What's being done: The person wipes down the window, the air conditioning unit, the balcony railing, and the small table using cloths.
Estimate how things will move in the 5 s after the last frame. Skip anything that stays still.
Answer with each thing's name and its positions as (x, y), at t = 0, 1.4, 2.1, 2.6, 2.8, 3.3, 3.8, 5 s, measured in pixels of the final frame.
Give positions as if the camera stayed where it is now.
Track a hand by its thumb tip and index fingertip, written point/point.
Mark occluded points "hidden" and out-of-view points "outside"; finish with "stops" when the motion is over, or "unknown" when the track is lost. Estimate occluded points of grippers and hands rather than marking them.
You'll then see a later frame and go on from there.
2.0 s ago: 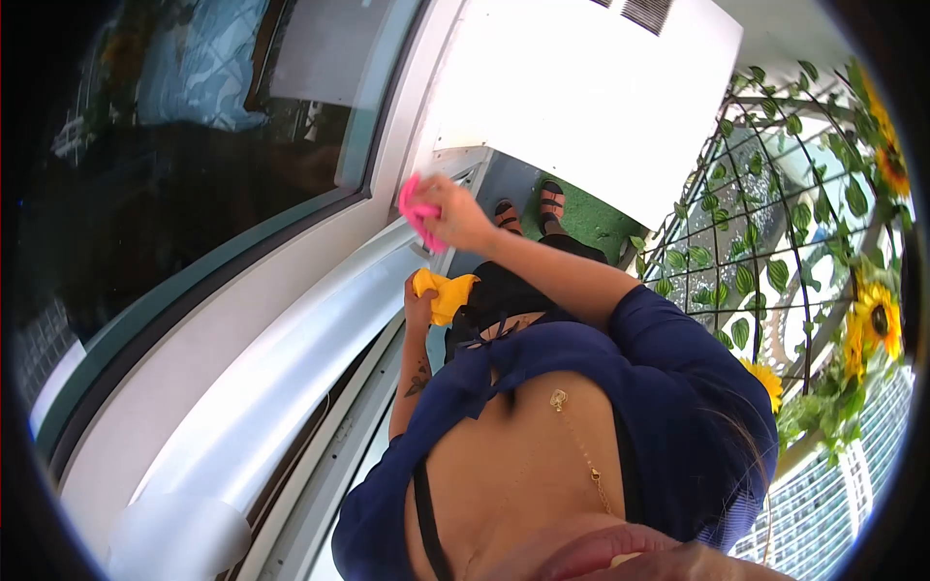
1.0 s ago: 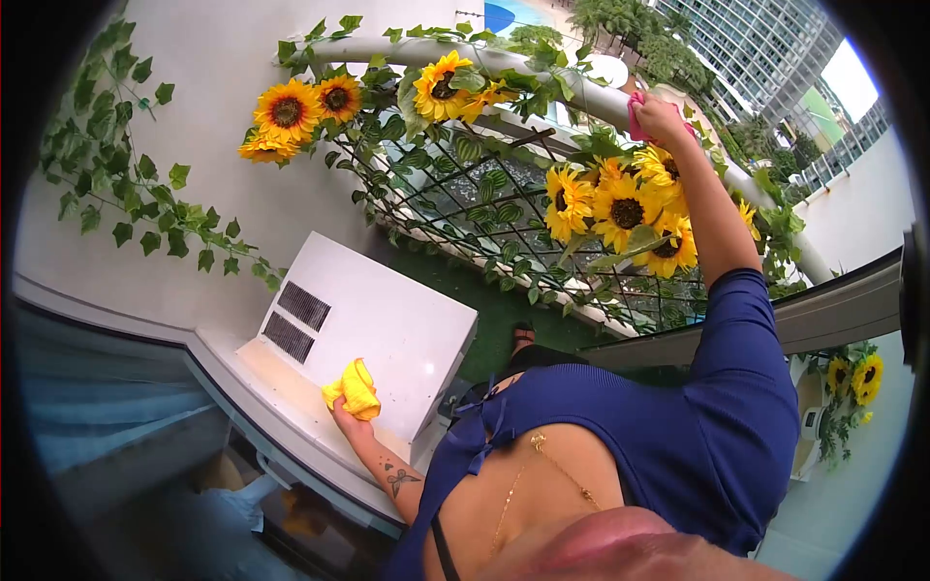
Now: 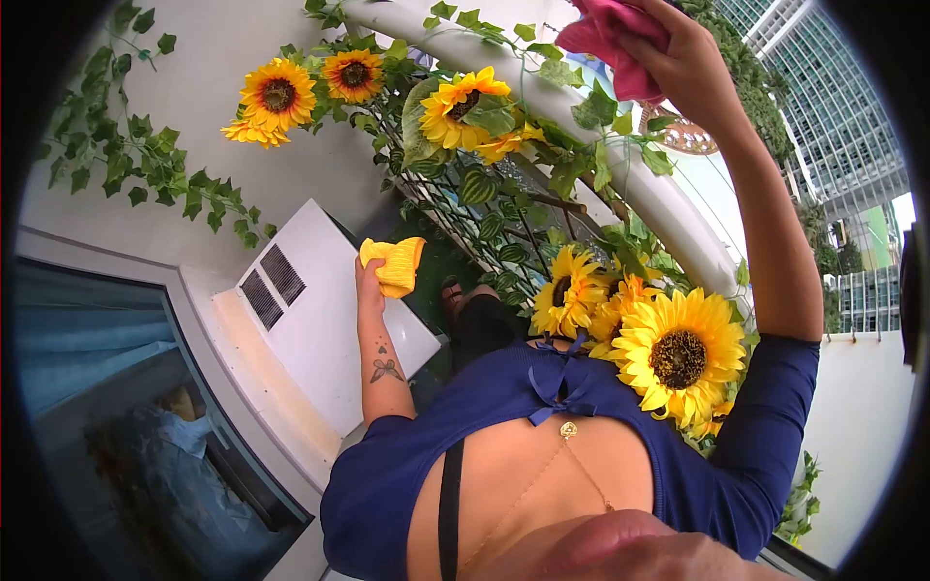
pink cloth: (613, 41) (393, 35) (388, 23) (383, 18) (378, 16) (389, 20) (374, 22) (357, 6)
yellow cloth: (394, 266) (379, 203) (378, 205) hidden hidden hidden hidden hidden
left hand: (380, 257)/(372, 242) (363, 178)/(367, 178) (362, 183)/(365, 182) (357, 194)/(361, 193) (356, 196)/(360, 195) (354, 192)/(359, 191) (351, 199)/(355, 198) (334, 206)/(339, 205)
right hand: (624, 38)/(609, 1) (393, 40)/(387, 41) (387, 32)/(372, 15) (385, 42)/(373, 31) (374, 31)/(366, 14) (379, 32)/(383, 6) (366, 28)/outside (352, 22)/outside

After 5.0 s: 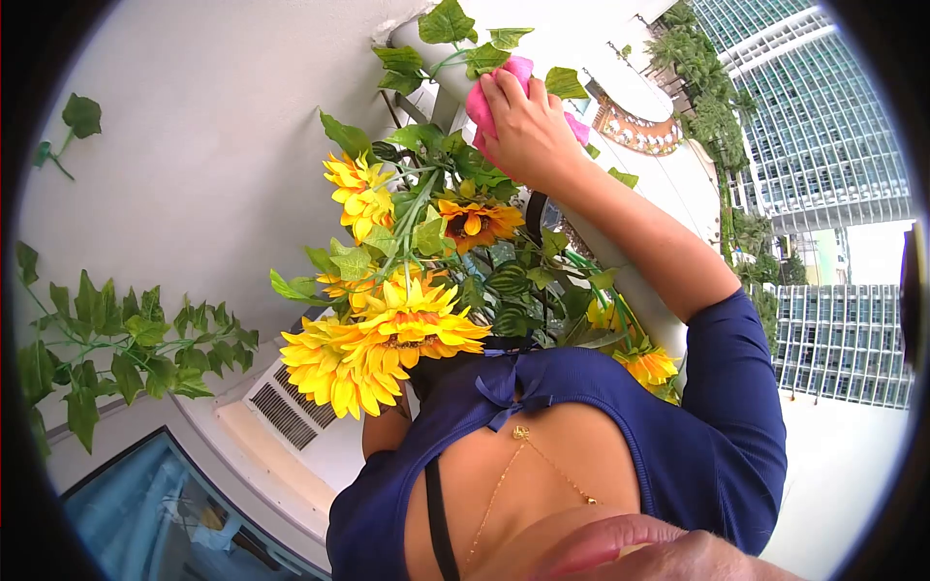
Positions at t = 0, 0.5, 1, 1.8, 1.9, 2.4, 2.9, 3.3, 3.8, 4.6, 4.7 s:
pink cloth: (501, 96) (410, 54) (528, 60) (467, 164) (453, 162) (462, 158) (473, 172) (481, 171) (480, 170) (480, 150) (475, 136)
yellow cloth: hidden hidden hidden (478, 302) (495, 272) (414, 261) (411, 257) (416, 256) (416, 260) stops
bunch of artificial sunflowers: (373, 302) (373, 302) (373, 302) (346, 294) (374, 292) (308, 271) (301, 270) (308, 270) (310, 272) (302, 275) (304, 276)
left hand: (383, 337)/(382, 326) (381, 344)/(380, 333) (383, 339)/(381, 326) (478, 277)/(486, 229) (494, 258)/(507, 210) (423, 231)/(423, 173) (420, 228)/(417, 173) (423, 232)/(423, 175) (423, 231)/(418, 176) (416, 234)/(410, 181) (417, 234)/(412, 182)
right hand: (485, 125)/(490, 75) (423, 48)/(443, 33) (477, 31)/(479, 29) (460, 157)/(470, 148) (456, 158)/(465, 145) (473, 181)/(483, 168) (478, 183)/(490, 181) (489, 180)/(489, 177) (488, 171)/(491, 170) (469, 140)/(471, 144) (465, 137)/(461, 133)

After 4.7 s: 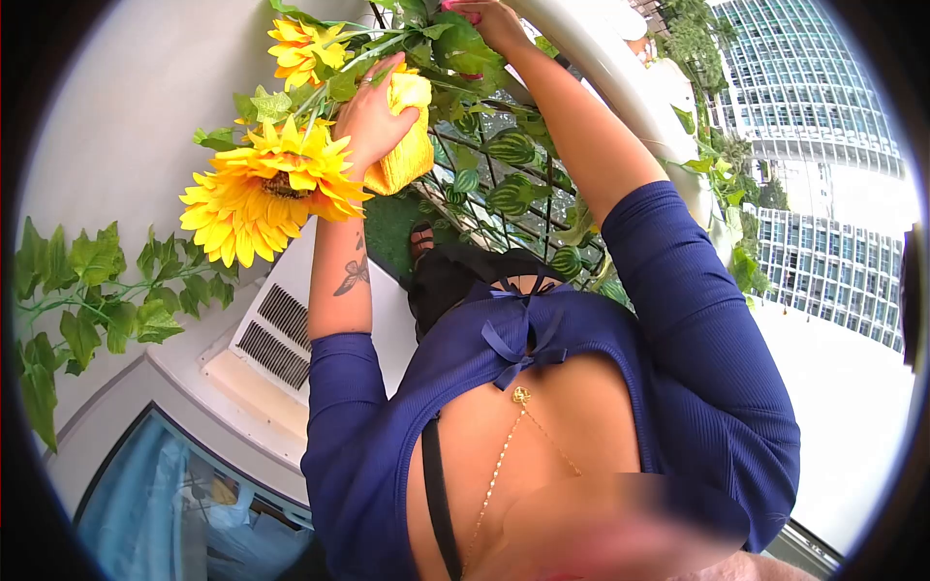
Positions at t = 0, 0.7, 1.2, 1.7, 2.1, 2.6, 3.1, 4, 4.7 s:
pink cloth: (464, 12) (488, 64) (473, 75) (452, 79) (467, 89) (458, 66) (493, 90) (609, 95) (774, 231)
yellow cloth: (403, 134) (399, 134) (402, 134) (403, 134) (407, 142) (408, 141) (424, 179) (632, 281) (614, 176)
bunch of artificial sunflowers: (279, 160) (274, 163) (277, 163) (277, 157) (273, 154) (275, 152) (304, 150) (350, 141) (350, 141)
left hand: (410, 103)/(400, 49) (403, 104)/(397, 52) (404, 102)/(398, 52) (404, 104)/(399, 50) (406, 105)/(406, 55) (410, 106)/(406, 54) (426, 147)/(427, 77) (637, 228)/(657, 216) (615, 167)/(641, 140)
right hand: (453, 12)/(447, 11) (483, 51)/(488, 58) (478, 36)/(475, 49) (459, 45)/(450, 17) (497, 82)/(507, 46) (457, 50)/(440, 10) (478, 127)/(478, 110) (642, 84)/(628, 66) (809, 257)/(809, 237)

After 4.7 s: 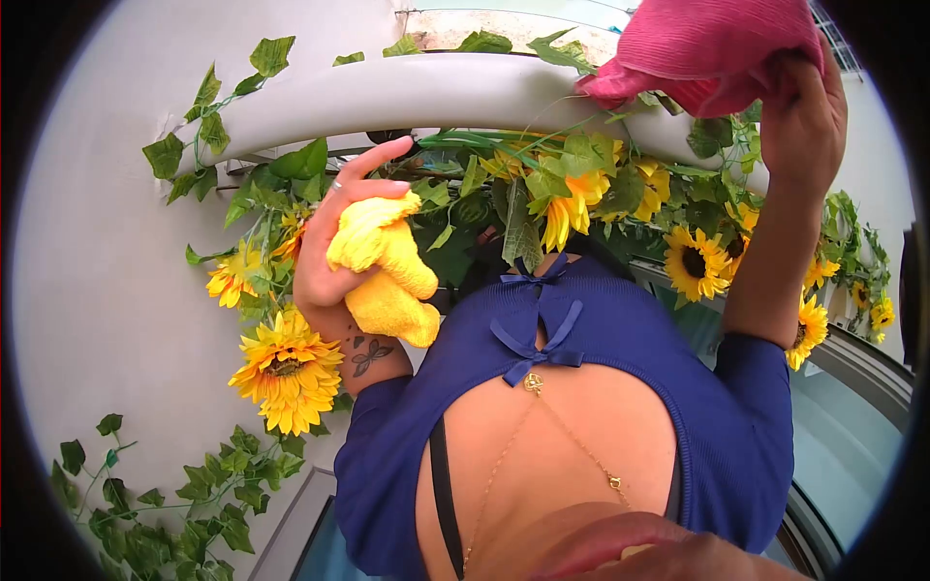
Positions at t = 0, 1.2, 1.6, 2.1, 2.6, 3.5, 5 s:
pink cloth: (705, 51) (749, 103) (554, 108) (791, 170) (797, 209) (824, 221) (870, 348)
yellow cloth: (384, 269) (380, 204) (359, 165) (422, 157) (648, 190) (782, 218) (824, 220)
left hand: (377, 263)/(397, 186) (370, 190)/(389, 105) (351, 124)/(360, 73) (416, 121)/(389, 33) (651, 163)/(667, 136) (789, 205)/(800, 195) (837, 218)/(847, 222)
right hand: (780, 50)/(757, 17) (789, 60)/(780, 25) (600, 106)/(570, 82) (796, 173)/(795, 150) (806, 183)/(803, 162) (812, 186)/(807, 170) (879, 360)/(887, 382)

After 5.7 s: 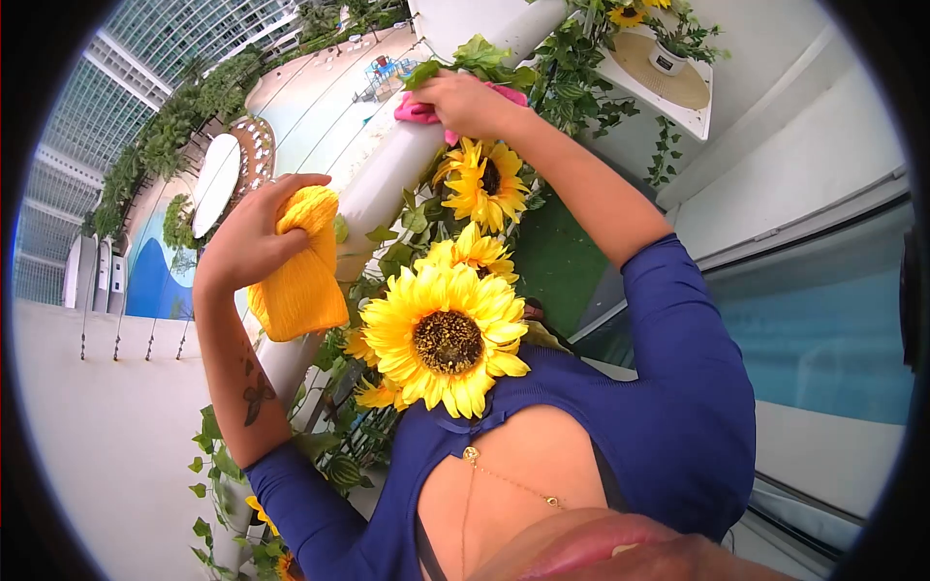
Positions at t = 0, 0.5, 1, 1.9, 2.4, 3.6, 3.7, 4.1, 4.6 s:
pink cloth: (443, 109) (597, 44) (550, 34) (539, 17) (522, 34) (532, 37) (546, 31) (499, 34) (491, 50)
yellow cloth: (298, 269) (367, 149) (428, 147) (450, 121) (337, 183) (573, 173) (569, 187) (546, 221) (527, 249)
left hand: (290, 237)/(321, 180) (359, 123)/(389, 85) (443, 116)/(455, 89) (442, 120)/(451, 76) (309, 87)/(170, 75) (565, 167)/(528, 132) (561, 179)/(524, 147) (536, 212)/(517, 184) (509, 237)/(479, 213)
right hand: (434, 102)/(411, 98) (614, 6)/outside outside (534, 14)/(524, 6) (514, 38)/(497, 27) (527, 23)/(512, 13) (527, 7)/(515, 1) (513, 38)/(489, 28) (511, 65)/(488, 48)

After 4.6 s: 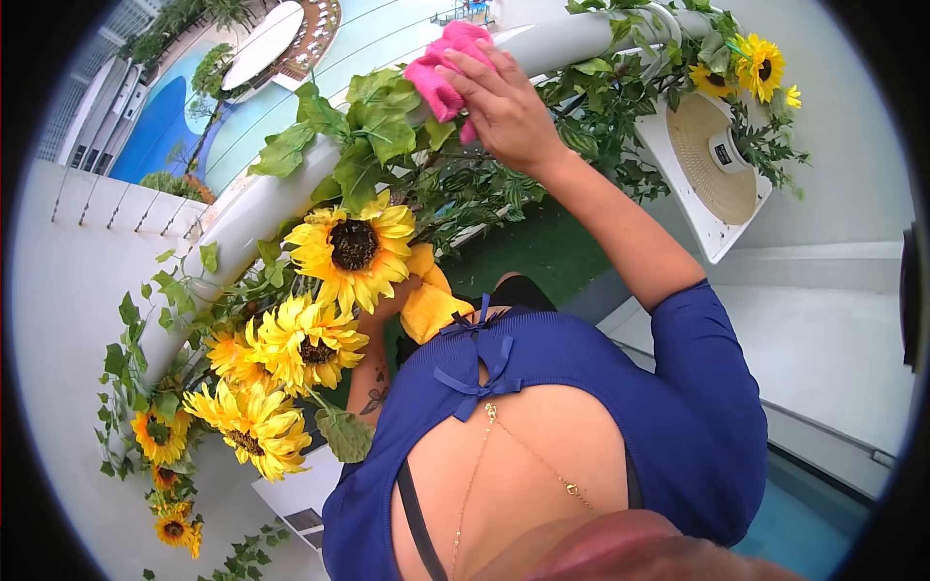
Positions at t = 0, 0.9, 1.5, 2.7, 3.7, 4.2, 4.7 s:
pink cloth: (448, 70) (531, 87) (525, 81) (542, 114) (464, 104) (527, 144) hidden
yellow cloth: (429, 298) (487, 272) (465, 292) (474, 319) (442, 312) (481, 409) (490, 383)
left hand: (415, 278)/(397, 238) (475, 256)/(476, 217) (465, 278)/(477, 262) (501, 309)/(499, 301) (462, 283)/(464, 270) (513, 417)/(521, 407) (540, 370)/(552, 349)
right hand: (470, 99)/(441, 67) (506, 46)/(501, 44) (535, 75)/(518, 54) (521, 70)/(515, 62) (467, 88)/(465, 78) (473, 85)/(469, 72) unknown

